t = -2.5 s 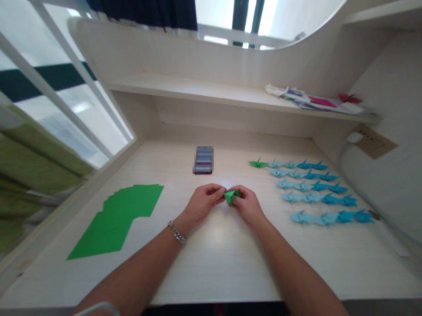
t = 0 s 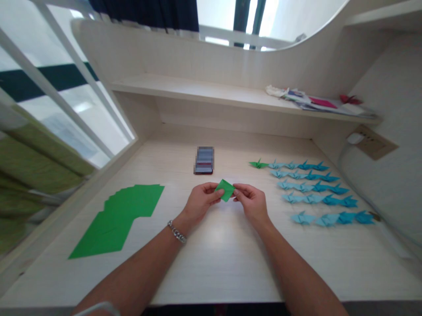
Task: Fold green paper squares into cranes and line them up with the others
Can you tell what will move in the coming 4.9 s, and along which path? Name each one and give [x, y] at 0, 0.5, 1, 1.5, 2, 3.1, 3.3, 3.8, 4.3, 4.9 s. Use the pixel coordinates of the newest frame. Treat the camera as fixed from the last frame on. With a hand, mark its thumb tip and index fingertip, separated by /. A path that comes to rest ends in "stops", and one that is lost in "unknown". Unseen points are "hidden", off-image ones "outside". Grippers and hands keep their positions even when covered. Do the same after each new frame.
left hand: [224, 192]/[224, 187] [226, 195]/[225, 189] [228, 196]/[226, 191] [227, 194]/[225, 193] [225, 191]/[224, 192] [228, 193]/[226, 194] [227, 192]/[225, 195] [227, 191]/[224, 198] [229, 194]/[227, 195] [230, 197]/[227, 203]
right hand: [234, 191]/[233, 186] [234, 191]/[234, 186] [231, 194]/[234, 186] [233, 194]/[236, 187] [232, 195]/[234, 189] [226, 198]/[228, 195] [226, 199]/[228, 200] [226, 196]/[227, 201] [228, 195]/[230, 200] [233, 190]/[233, 195]

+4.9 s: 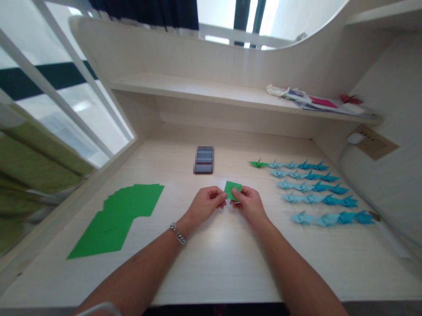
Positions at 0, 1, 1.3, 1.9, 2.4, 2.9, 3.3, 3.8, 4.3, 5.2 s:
folded green origami paper: [232, 190] [231, 200] [230, 203] [228, 195] [224, 192] [223, 198] [225, 198] [225, 199] [223, 203] [224, 204]
left hand: [230, 197]/[227, 203] [230, 197]/[226, 201] [229, 198]/[225, 203] [226, 195]/[223, 199] [228, 194]/[224, 194] [223, 189]/[223, 191] [224, 191]/[224, 191] [224, 193]/[224, 191] [223, 198]/[222, 195] [223, 200]/[223, 197]
right hand: [233, 190]/[233, 195] [231, 193]/[231, 196] [230, 194]/[230, 197] [228, 192]/[228, 193] [226, 191]/[228, 194] [228, 191]/[229, 196] [230, 190]/[230, 194] [228, 194]/[229, 196] [226, 199]/[224, 196] [230, 194]/[225, 196]

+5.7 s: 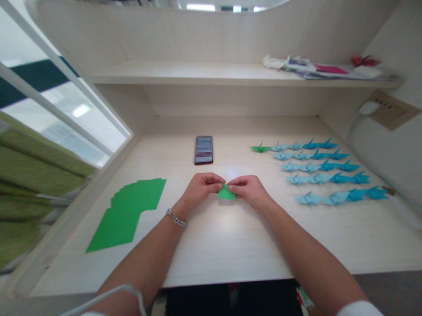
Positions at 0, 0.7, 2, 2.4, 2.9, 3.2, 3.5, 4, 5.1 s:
folded green origami paper: [226, 192] [225, 193] [222, 193] [224, 191] [223, 194] [222, 193] [220, 190] [220, 192] [220, 179]
left hand: [224, 187]/[226, 184] [226, 186]/[225, 182] [224, 184]/[223, 179] [225, 182]/[224, 176] [226, 186]/[224, 181] [224, 184]/[222, 179] [222, 182]/[218, 176] [223, 184]/[221, 178] [227, 187]/[223, 176]

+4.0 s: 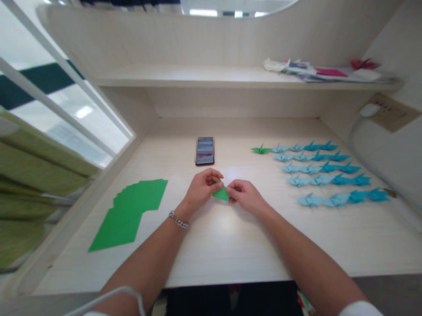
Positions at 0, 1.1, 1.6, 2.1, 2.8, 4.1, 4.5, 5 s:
folded green origami paper: [222, 193] [221, 180] [227, 186] [227, 188] [228, 190] stops
left hand: [224, 185]/[222, 179] [228, 188]/[224, 177] [230, 191]/[228, 186] [231, 189]/[229, 186] [230, 187]/[230, 187] [231, 192]/[231, 188] [228, 186]/[231, 184] [230, 186]/[230, 184]
right hand: [226, 191]/[227, 194] [228, 184]/[229, 187] [231, 186]/[234, 184] [232, 187]/[234, 185] [234, 185]/[234, 181] [231, 188]/[231, 189] stops

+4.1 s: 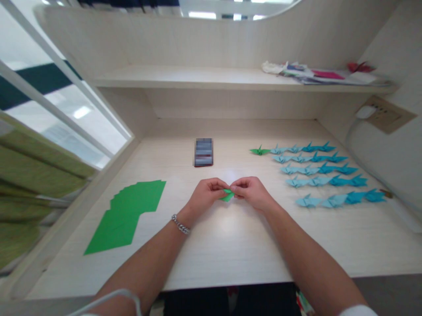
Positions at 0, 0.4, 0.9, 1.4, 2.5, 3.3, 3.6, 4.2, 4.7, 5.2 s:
left hand: [230, 193]/[230, 189] [227, 187]/[230, 185] [229, 188]/[228, 186] [229, 188]/[229, 185] [228, 187]/[224, 182] [228, 189]/[227, 183] [229, 187]/[228, 190] [226, 186]/[226, 189] [226, 186]/[225, 189] [228, 189]/[228, 192]

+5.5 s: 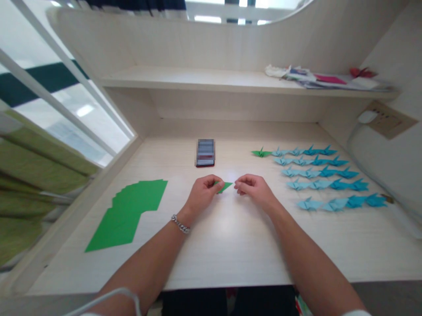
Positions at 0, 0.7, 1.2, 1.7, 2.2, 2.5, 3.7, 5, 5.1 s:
folded green origami paper: [225, 186] [241, 186] [234, 188] [230, 184] [229, 180] [231, 181] [228, 183] [229, 193] [230, 193]
left hand: [225, 184]/[224, 187] [225, 194]/[226, 197] [232, 193]/[234, 184] [227, 185]/[227, 187] [229, 184]/[227, 187] [230, 185]/[228, 187] [226, 180]/[226, 182] [228, 197]/[231, 189] [228, 197]/[231, 187]
right hand: [238, 186]/[237, 186] [244, 180]/[245, 182] [238, 178]/[238, 182] [226, 192]/[232, 180] [236, 180]/[231, 181] [237, 177]/[235, 183] [236, 182]/[233, 180] [233, 190]/[230, 178] [235, 191]/[229, 178]

